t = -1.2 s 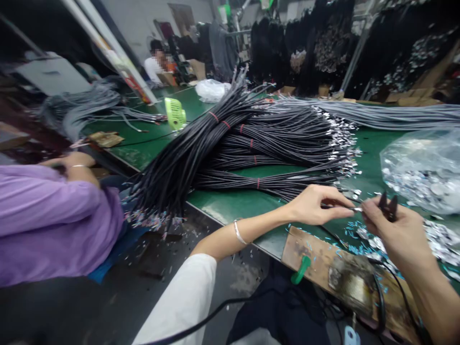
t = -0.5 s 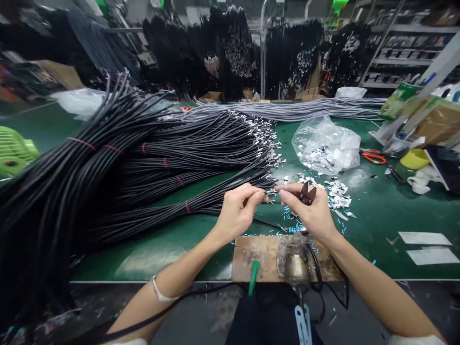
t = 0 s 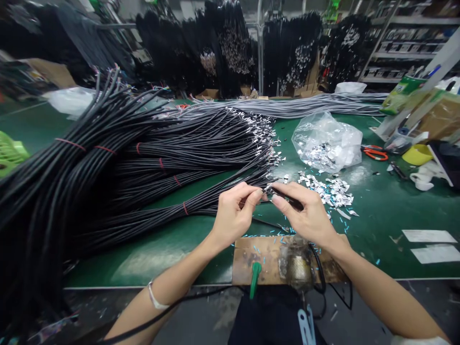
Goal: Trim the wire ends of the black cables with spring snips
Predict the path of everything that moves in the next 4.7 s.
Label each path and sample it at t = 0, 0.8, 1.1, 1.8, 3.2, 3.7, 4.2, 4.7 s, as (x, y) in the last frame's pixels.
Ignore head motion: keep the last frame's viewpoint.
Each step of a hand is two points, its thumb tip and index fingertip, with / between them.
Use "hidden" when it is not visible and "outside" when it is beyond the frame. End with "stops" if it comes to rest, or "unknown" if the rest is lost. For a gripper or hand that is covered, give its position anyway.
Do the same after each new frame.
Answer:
black spring snips: (289, 199) (292, 200) (291, 219) (291, 195) (292, 200) (298, 197) (281, 217) (288, 205)
black cable: (245, 199) (244, 202) (249, 210) (255, 201) (253, 202) (249, 206) (247, 208) (244, 206)
left hand: (262, 192)/(267, 199) (264, 194)/(260, 212) (266, 205)/(265, 207) (260, 200)/(265, 203) (274, 203)/(269, 206) (260, 201)/(266, 201) (261, 200)/(262, 201) (257, 200)/(259, 200)
right hand: (274, 198)/(267, 187) (275, 201)/(270, 189) (287, 209)/(275, 207) (271, 201)/(271, 207) (278, 199)/(273, 197) (276, 194)/(278, 209) (268, 213)/(267, 211) (274, 201)/(263, 194)

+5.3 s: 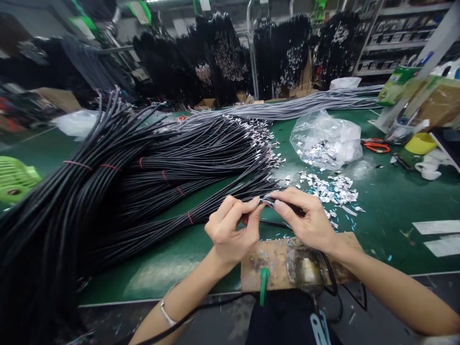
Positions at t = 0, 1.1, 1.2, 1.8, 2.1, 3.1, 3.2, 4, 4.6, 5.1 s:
black spring snips: (290, 207) (293, 206) (293, 206) (297, 202) (295, 196) (294, 193) (292, 195) (299, 200) (294, 193) (300, 185)
black cable: (246, 212) (247, 209) (249, 208) (248, 209) (254, 210) (256, 211) (257, 211) (252, 210) (254, 210) (255, 206)
left hand: (259, 204)/(260, 204) (262, 204)/(261, 202) (261, 204)/(262, 202) (265, 201)/(266, 213) (271, 206)/(271, 206) (273, 208)/(270, 208) (272, 208)/(270, 208) (266, 203)/(265, 216) (267, 201)/(269, 209) (269, 203)/(270, 205)
right hand: (274, 204)/(265, 198) (276, 203)/(268, 195) (277, 202)/(269, 194) (276, 201)/(276, 197) (276, 197)/(278, 201) (276, 197)/(284, 199) (277, 194)/(285, 197) (277, 201)/(284, 204) (278, 194)/(286, 199) (276, 194)/(283, 199)

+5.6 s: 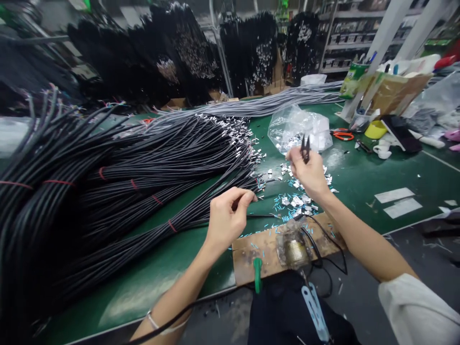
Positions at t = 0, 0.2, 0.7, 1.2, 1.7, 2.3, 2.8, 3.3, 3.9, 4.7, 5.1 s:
black spring snips: (305, 150) (284, 179) (282, 183) (284, 181) (282, 185) (277, 194) (279, 181) (277, 182) (277, 194) stops
left hand: (251, 193)/(256, 202) (251, 192)/(254, 196) (254, 195)/(254, 199) (253, 195)/(252, 200) (251, 194)/(254, 198) (259, 198)/(256, 203) (244, 197)/(247, 203) (235, 195)/(241, 199) (234, 196)/(240, 200) (238, 197)/(242, 199) (241, 193)/(245, 209)
right hand: (284, 152)/(279, 167) (264, 179)/(264, 183) (265, 184)/(260, 185) (265, 184)/(263, 188) (265, 188)/(262, 190) (267, 195)/(263, 193) (261, 183)/(264, 203) (263, 189)/(259, 185) (258, 193)/(249, 192) (258, 192)/(249, 190) (261, 191)/(252, 188)

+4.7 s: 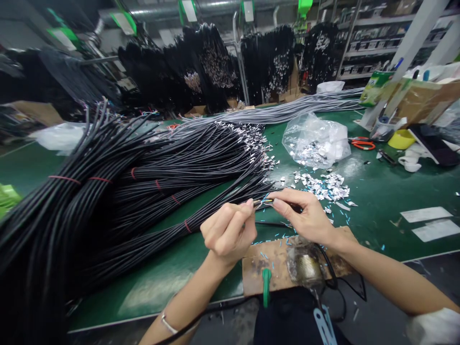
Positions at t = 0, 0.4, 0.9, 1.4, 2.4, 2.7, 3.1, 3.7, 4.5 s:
black spring snips: (291, 206) (294, 205) (299, 198) (291, 187) (299, 194) (297, 197) (297, 195) (296, 202) (295, 200)
left hand: (251, 205)/(256, 208) (255, 202)/(258, 217) (268, 208)/(266, 211) (268, 203)/(266, 206) (263, 201)/(262, 215) (263, 201)/(262, 218) (260, 199)/(259, 218) (261, 199)/(260, 219) (265, 199)/(261, 220)
right hand: (272, 203)/(263, 199) (275, 201)/(266, 197) (272, 202)/(279, 202) (269, 196)/(278, 196) (276, 194)/(274, 194) (276, 196)/(275, 199) (276, 197)/(272, 198) (275, 204)/(270, 201) (274, 202)/(275, 207)

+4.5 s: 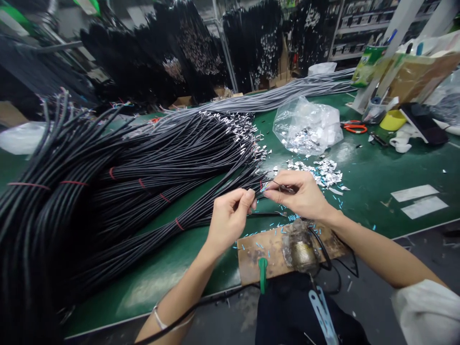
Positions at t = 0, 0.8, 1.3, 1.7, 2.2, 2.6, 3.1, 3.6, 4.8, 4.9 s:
black spring snips: (286, 189) (276, 186) (281, 199) (277, 182) (275, 189) (278, 193) (282, 194) (281, 189) (280, 195) (275, 212)
black cable: (241, 201) (248, 194) hidden hidden hidden hidden hidden hidden hidden hidden
black cable: hidden hidden (242, 197) (238, 197) (236, 200) (238, 202) (239, 200) (237, 199) (234, 203) (238, 204)
left hand: (255, 190)/(253, 212) (252, 193)/(255, 193) (248, 193)/(257, 176) (248, 191)/(251, 174) (247, 193)/(248, 193) (249, 194)/(250, 193) (250, 193)/(255, 191) (252, 189)/(255, 196) (252, 192)/(251, 209) (254, 197)/(256, 207)
right hand: (265, 192)/(266, 198) (272, 188)/(271, 193) (279, 200)/(274, 202) (263, 190)/(264, 175) (263, 191)/(266, 180) (263, 192)/(264, 187) (274, 193)/(255, 182) (265, 189)/(257, 177) (267, 195)/(258, 182) (274, 196)/(262, 196)

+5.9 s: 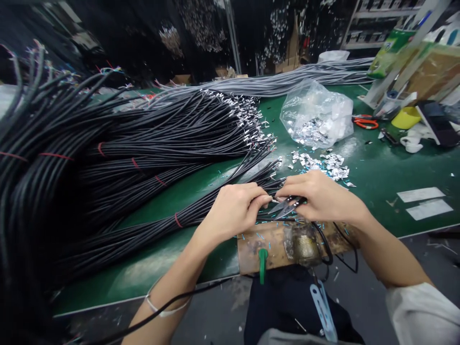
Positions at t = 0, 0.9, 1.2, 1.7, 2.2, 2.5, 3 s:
black spring snips: (289, 204) (290, 196) (285, 189) (289, 182) (292, 173) (292, 180) (292, 181)
black cable: (257, 201) (252, 200) (248, 200) (252, 195) (242, 187) (244, 189) (248, 190)
left hand: (267, 197)/(268, 205) (264, 194)/(261, 211) (263, 189)/(254, 213) (262, 189)/(255, 209) (257, 178)/(260, 193) (258, 180)/(263, 192) (262, 185)/(268, 186)
right hand: (296, 199)/(280, 204) (278, 201)/(273, 206) (266, 202)/(270, 204) (265, 188)/(282, 199) (275, 179)/(275, 162) (280, 181)/(276, 164) (275, 182)/(272, 174)

